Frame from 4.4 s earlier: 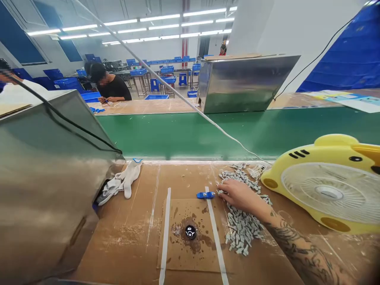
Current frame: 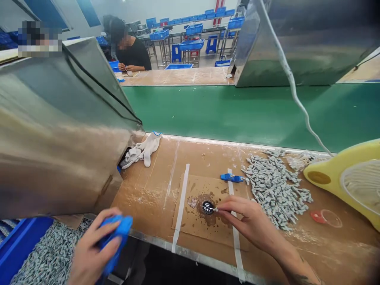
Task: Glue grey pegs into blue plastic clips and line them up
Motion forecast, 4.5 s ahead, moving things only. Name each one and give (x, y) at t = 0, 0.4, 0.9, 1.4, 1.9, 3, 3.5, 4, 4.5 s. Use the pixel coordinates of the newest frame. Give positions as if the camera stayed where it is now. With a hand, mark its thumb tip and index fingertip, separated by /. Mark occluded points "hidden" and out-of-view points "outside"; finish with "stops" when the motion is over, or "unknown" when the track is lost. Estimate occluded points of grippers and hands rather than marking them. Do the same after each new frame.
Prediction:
handful of blue plastic clips: (116, 236) (156, 173) (146, 173) stops
blue plastic clip: hidden hidden (185, 169) (183, 175) (191, 176) (192, 188) (190, 186) (192, 178) (213, 172)
small grey peg: (215, 209) (211, 208) (209, 210) (208, 209) (219, 193) (199, 189) (199, 181) hidden hidden
left hand: (123, 226)/(125, 220) (158, 176)/(160, 173) (189, 177)/(184, 172) (195, 184)/(193, 181) (194, 182)/(199, 180) (199, 196)/(204, 194) (199, 191)/(195, 194) (196, 187)/(198, 172) (149, 189)/(152, 183)
right hand: (220, 208)/(216, 211) (217, 208)/(213, 213) (213, 209)/(210, 215) (214, 208)/(211, 213) (222, 191)/(220, 193) (200, 190)/(199, 195) (200, 177)/(197, 184) (201, 178)/(200, 179) (217, 172)/(219, 175)

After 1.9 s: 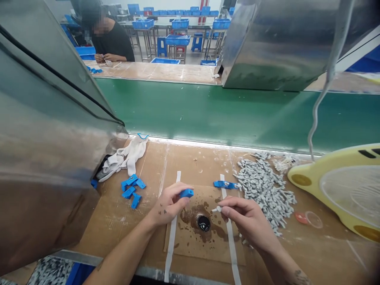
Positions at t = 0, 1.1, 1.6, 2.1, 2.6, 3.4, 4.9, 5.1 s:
blue plastic clip: (186, 193) (189, 209) (189, 204) (192, 193) (208, 181) stops
blue plastic clip: (136, 201) (136, 201) (136, 201) (136, 201) (135, 202) (138, 200) (177, 184) (184, 190)
small grey peg: (217, 209) (196, 209) (196, 200) hidden hidden hidden hidden hidden
small grey peg: hidden hidden hidden hidden hidden hidden (252, 194) (240, 214)
left hand: (189, 198)/(194, 193) (195, 215)/(200, 212) (195, 210)/(190, 212) (191, 203)/(193, 186) (135, 205)/(138, 197) (138, 201)/(142, 197) (185, 189)/(184, 180) (191, 197)/(191, 188)
right hand: (220, 207)/(217, 207) (197, 211)/(196, 215) (198, 196)/(193, 201) (198, 195)/(195, 194) (212, 181)/(214, 185) (215, 183)/(218, 188) (251, 196)/(247, 193) (235, 219)/(235, 216)

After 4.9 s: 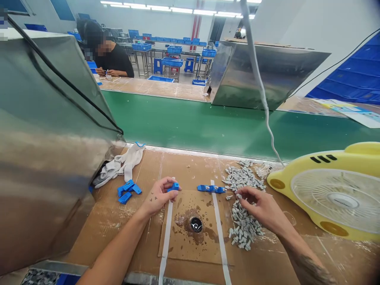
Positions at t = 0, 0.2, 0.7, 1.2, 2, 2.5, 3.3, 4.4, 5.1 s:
blue plastic clip: (173, 188) (179, 193) (179, 192) (179, 193) (181, 196) (181, 198) (181, 199) (186, 209) (198, 187)
small grey peg: (239, 196) (228, 214) (221, 207) (217, 205) (199, 229) (198, 230) (198, 224) (191, 207) hidden
left hand: (180, 192)/(179, 185) (185, 200)/(185, 191) (184, 199)/(185, 191) (184, 199)/(185, 192) (185, 202)/(188, 196) (187, 204)/(188, 199) (187, 205)/(188, 201) (189, 215)/(191, 213) (174, 186)/(175, 176)
right hand: (237, 198)/(234, 197) (224, 218)/(224, 216) (221, 209)/(217, 207) (217, 205)/(210, 197) (204, 230)/(201, 233) (204, 231)/(201, 235) (203, 225)/(200, 228) (193, 207)/(193, 214) (199, 180)/(200, 183)

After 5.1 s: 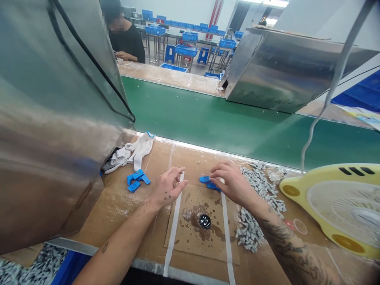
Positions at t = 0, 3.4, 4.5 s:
blue plastic clip: (211, 184) (203, 183) (203, 183)
white glue bottle with blue nozzle: hidden outside (272, 268)
left hand: (186, 180)/(186, 170) (183, 183)/(180, 188) (182, 184)/(180, 189)
right hand: (212, 177)/(212, 180) outside/(299, 259) (248, 263)/(252, 248)

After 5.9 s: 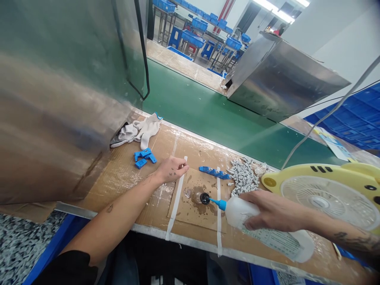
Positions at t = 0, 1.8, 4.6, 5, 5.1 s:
left hand: (187, 167)/(184, 172) (186, 167)/(182, 173) (149, 162)/(145, 156) (156, 163)/(151, 157) (157, 164)/(150, 158)

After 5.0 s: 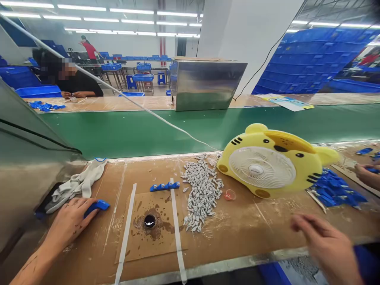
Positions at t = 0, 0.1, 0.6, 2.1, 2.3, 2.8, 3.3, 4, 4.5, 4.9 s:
blue plastic clip: hidden hidden (112, 200) (132, 200) (134, 200) (136, 201) (136, 201) (138, 202) (140, 208) (140, 209)
small grey peg: hidden hidden hidden (152, 219) (151, 221) (153, 221) (151, 222) (149, 221) (147, 209) (140, 206)
left hand: (98, 208)/(97, 203) (100, 208)/(96, 204) (111, 196)/(116, 189) (133, 203)/(136, 199) (132, 198)/(138, 199) (136, 204)/(142, 200) (138, 205)/(144, 196) (140, 207)/(144, 203) (141, 213)/(146, 208) (141, 214)/(147, 209)

